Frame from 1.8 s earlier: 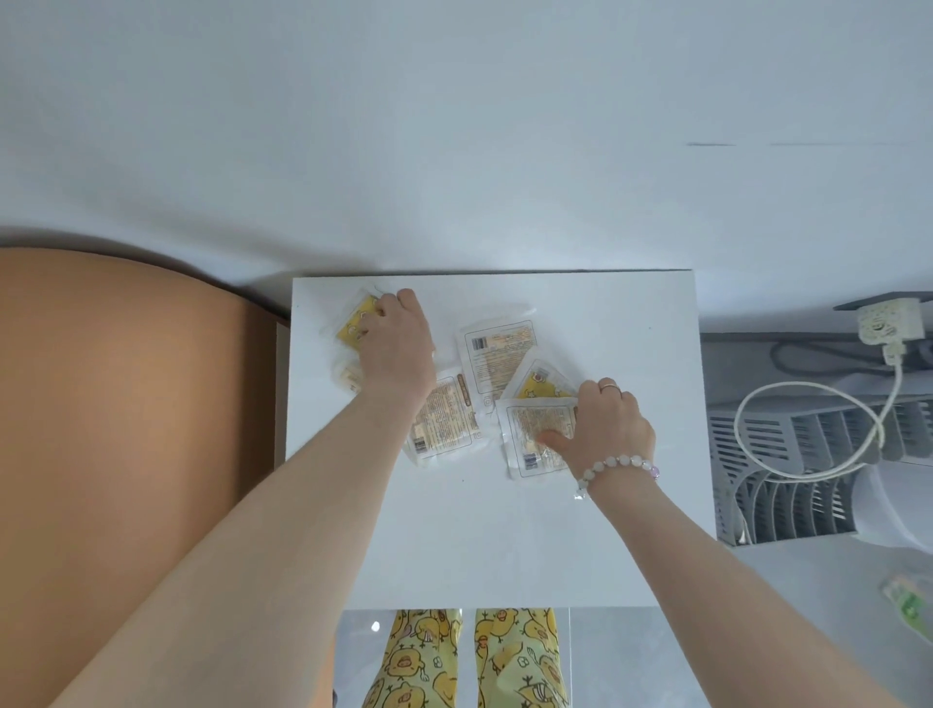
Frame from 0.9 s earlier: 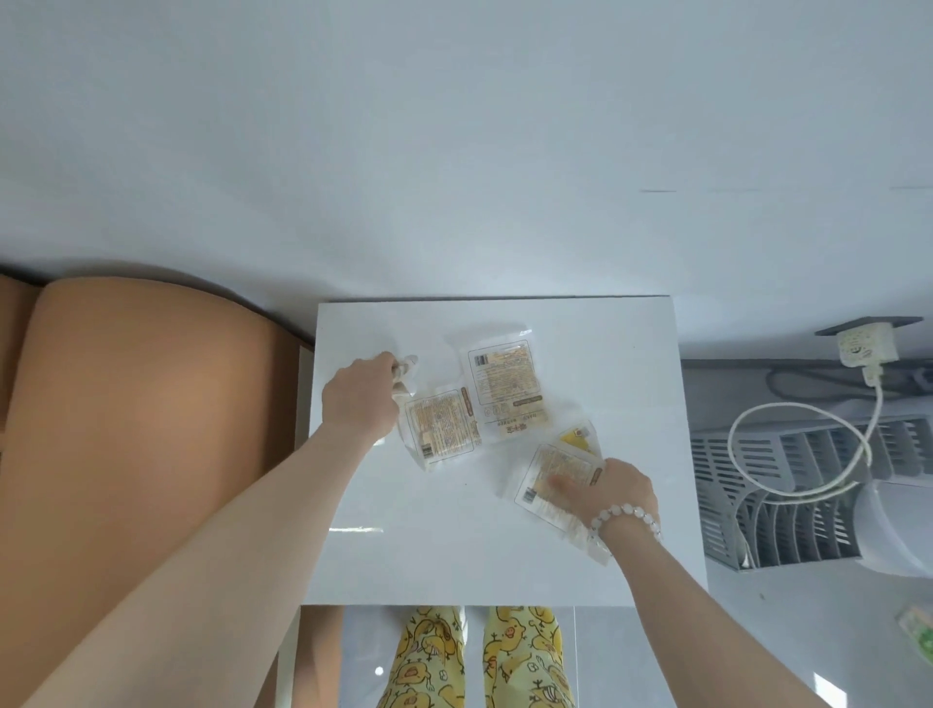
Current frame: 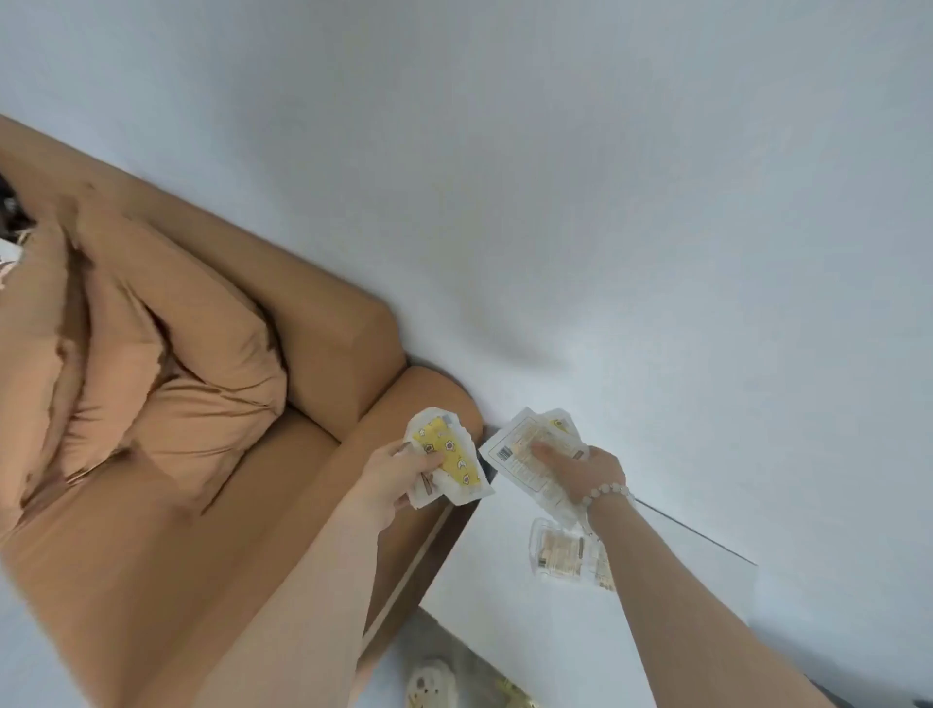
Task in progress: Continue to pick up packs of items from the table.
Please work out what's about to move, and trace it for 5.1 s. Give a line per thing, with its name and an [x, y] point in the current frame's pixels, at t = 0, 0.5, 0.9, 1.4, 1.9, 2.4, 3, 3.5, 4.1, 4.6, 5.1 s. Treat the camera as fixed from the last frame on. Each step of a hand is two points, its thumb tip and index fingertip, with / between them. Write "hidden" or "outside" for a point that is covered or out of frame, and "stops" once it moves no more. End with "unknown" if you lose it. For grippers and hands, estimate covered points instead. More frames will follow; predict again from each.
bunch of yellow snack packs: [445, 455] [115, 601] outside hidden hidden hidden outside outside outside outside outside
bunch of clear beige and yellow snack packs: [536, 460] [232, 553] outside outside outside outside outside outside outside outside outside
left hand: [446, 457]/[438, 446] [123, 607]/[126, 586] outside unknown
right hand: [533, 439]/[554, 471] [203, 544]/[255, 551] outside unknown

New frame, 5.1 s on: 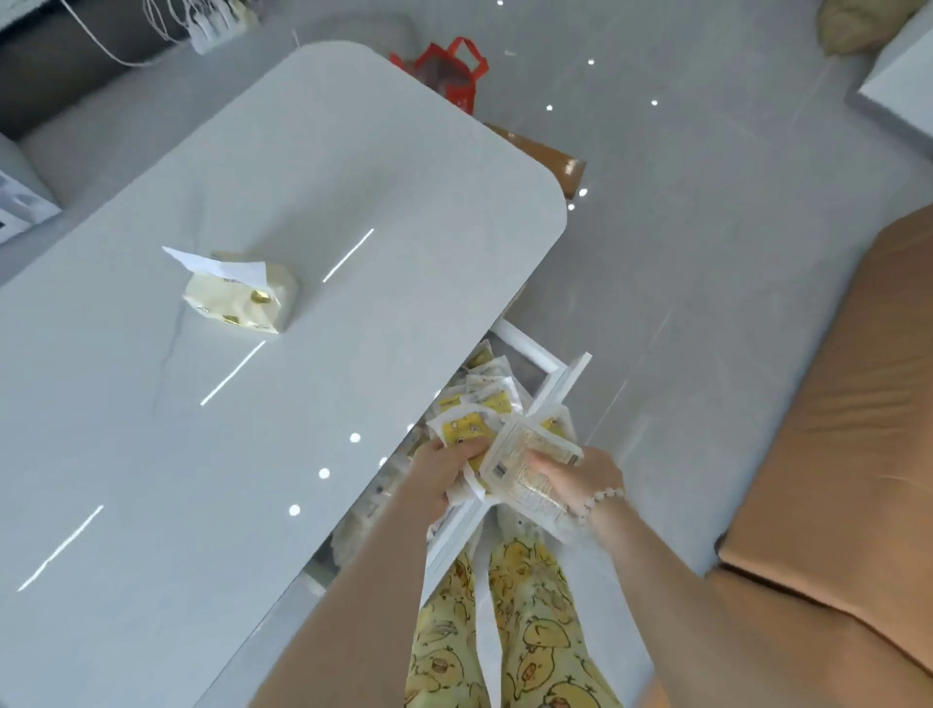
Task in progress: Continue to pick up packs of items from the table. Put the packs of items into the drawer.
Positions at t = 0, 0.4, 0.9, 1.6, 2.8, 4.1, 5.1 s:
bunch of yellow snack packs: [466, 438] [439, 449] [444, 423] [444, 427] hidden hidden hidden
bunch of clear beige and yellow snack packs: [531, 467] [493, 444] [482, 407] [480, 407] hidden hidden hidden
left hand: [490, 447]/[482, 440] [452, 442]/[447, 451] [446, 414]/[432, 424] [443, 428]/[411, 440] outside unknown
right hand: [509, 447]/[540, 464] [486, 438]/[501, 434] [474, 403]/[495, 400] [480, 403]/[501, 379] outside unknown

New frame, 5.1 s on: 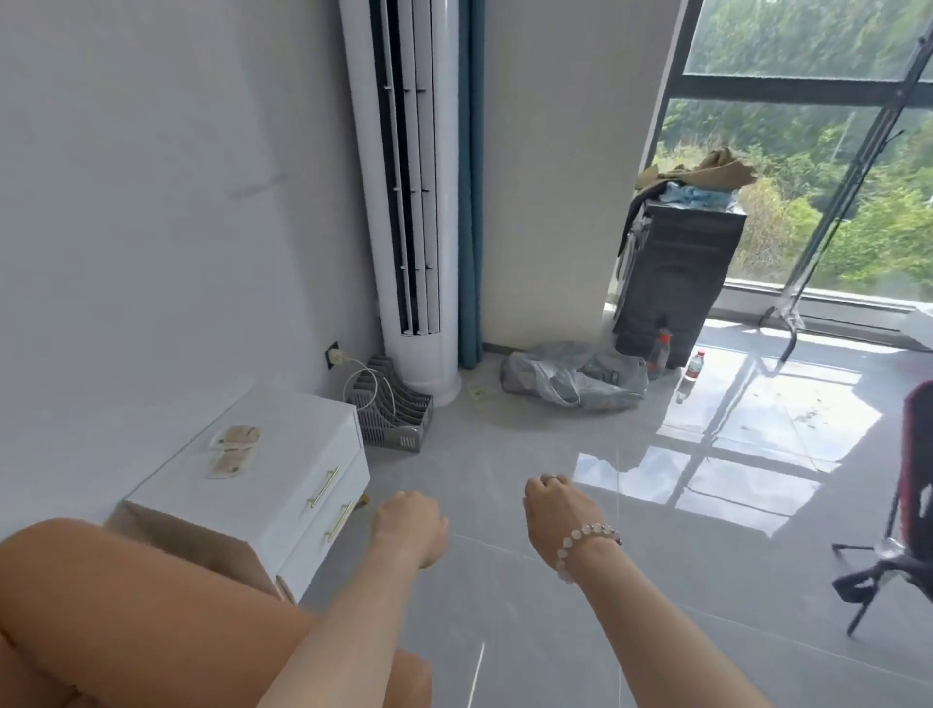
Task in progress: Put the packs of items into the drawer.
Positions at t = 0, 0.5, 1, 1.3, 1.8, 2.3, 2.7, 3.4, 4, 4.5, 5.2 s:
clear pack with beige label and barcode: [239, 436] [239, 436] [239, 436] [239, 436] [239, 436] [239, 436] [239, 436] [247, 448] [220, 422] [78, 408] [272, 591]
left hand: [441, 508]/[423, 509] [428, 428]/[412, 439] [352, 354]/[341, 366] [293, 363]/[288, 375] [225, 388]/[227, 397] [228, 445]/[213, 448] [229, 465]/[199, 464] [234, 450]/[231, 451] [197, 431]/[221, 433] [41, 490]/[50, 515] [412, 596]/[445, 623]
right hand: [529, 486]/[529, 485] [493, 376]/[488, 377] [390, 311]/[391, 315] [346, 312]/[348, 311] [275, 340]/[274, 342] [261, 400]/[254, 384] [228, 441]/[240, 423] [232, 449]/[254, 441] [204, 431]/[217, 434] [64, 416]/[71, 423] [299, 555]/[265, 612]

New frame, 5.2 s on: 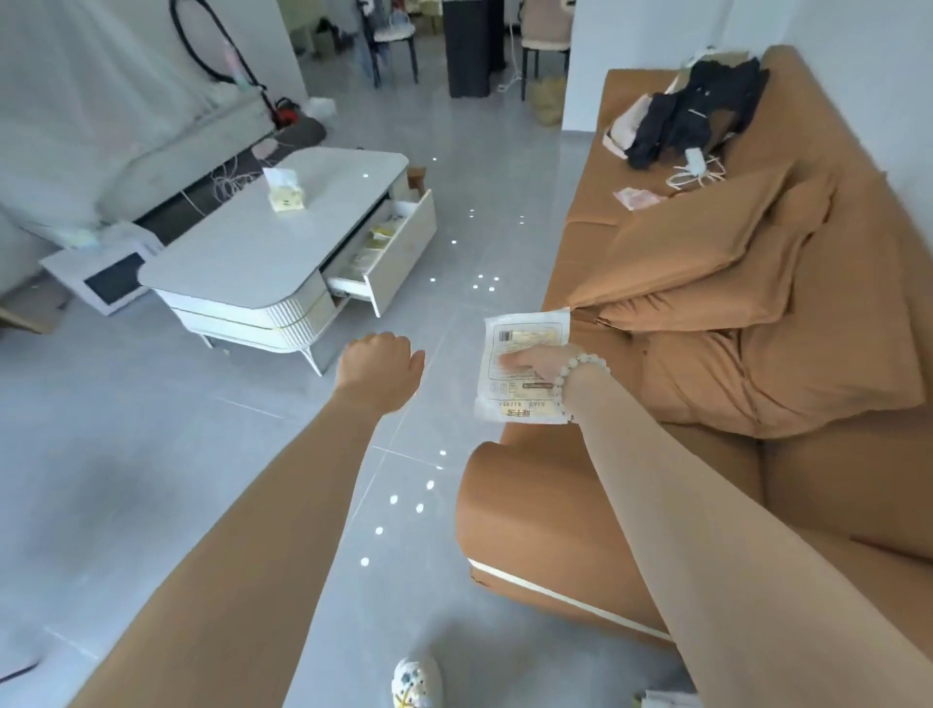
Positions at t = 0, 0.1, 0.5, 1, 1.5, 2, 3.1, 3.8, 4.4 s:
clear pack with beige label and barcode: [525, 366] [460, 343] [333, 333] [310, 285] [293, 207] [306, 164] [391, 111] [380, 127] [372, 166]
left hand: [416, 343]/[399, 355] [359, 326]/[347, 341] [262, 307]/[260, 320] [256, 279]/[255, 291] [243, 200]/[244, 212] [270, 153]/[269, 167] [353, 115]/[351, 127] [343, 128]/[344, 140] [330, 170]/[336, 174]
right hand: [502, 355]/[526, 362] [439, 329]/[469, 345] [307, 326]/[333, 337] [295, 282]/[309, 289] [278, 205]/[293, 216] [295, 160]/[309, 174] [384, 109]/[394, 122] [374, 129]/[385, 141] [367, 170]/[377, 179]

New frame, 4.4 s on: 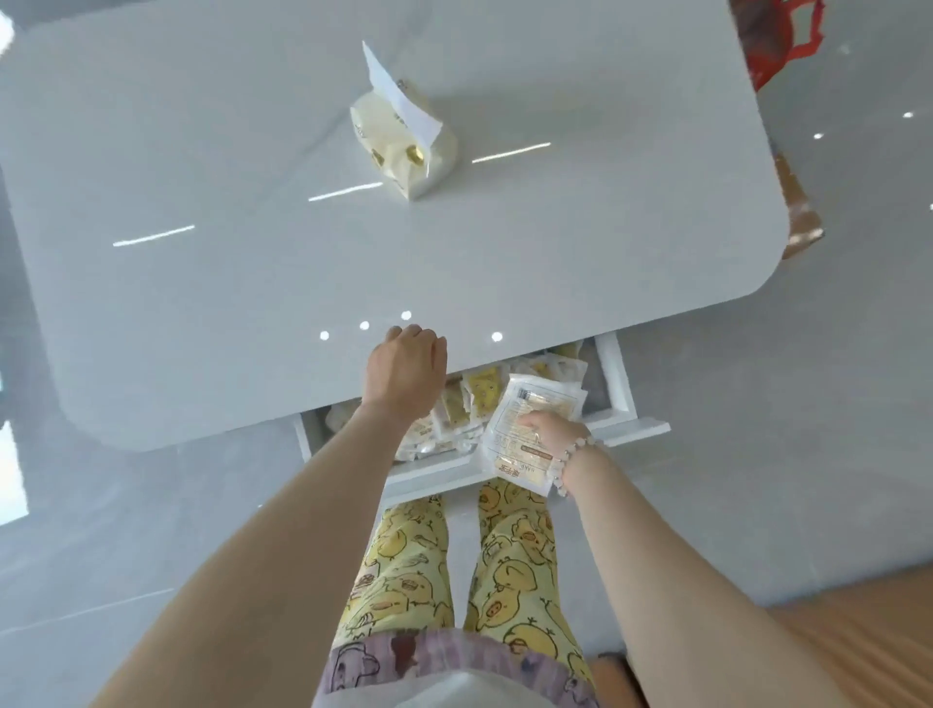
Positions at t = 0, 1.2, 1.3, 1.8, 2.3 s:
clear pack with beige label and barcode: [532, 432] [415, 418] [414, 416] [420, 403] hidden
white coffee table drawer: [474, 431] [474, 431] [474, 431] [471, 425] [466, 388]
left hand: [430, 330]/[425, 362] [415, 520]/[434, 514] [424, 506]/[439, 498] [429, 483]/[431, 474] [410, 424]/[415, 411]
right hand: [516, 415]/[527, 429] [418, 401]/[428, 389] [423, 396]/[432, 387] [536, 446]/[522, 444] [505, 418]/[512, 388]

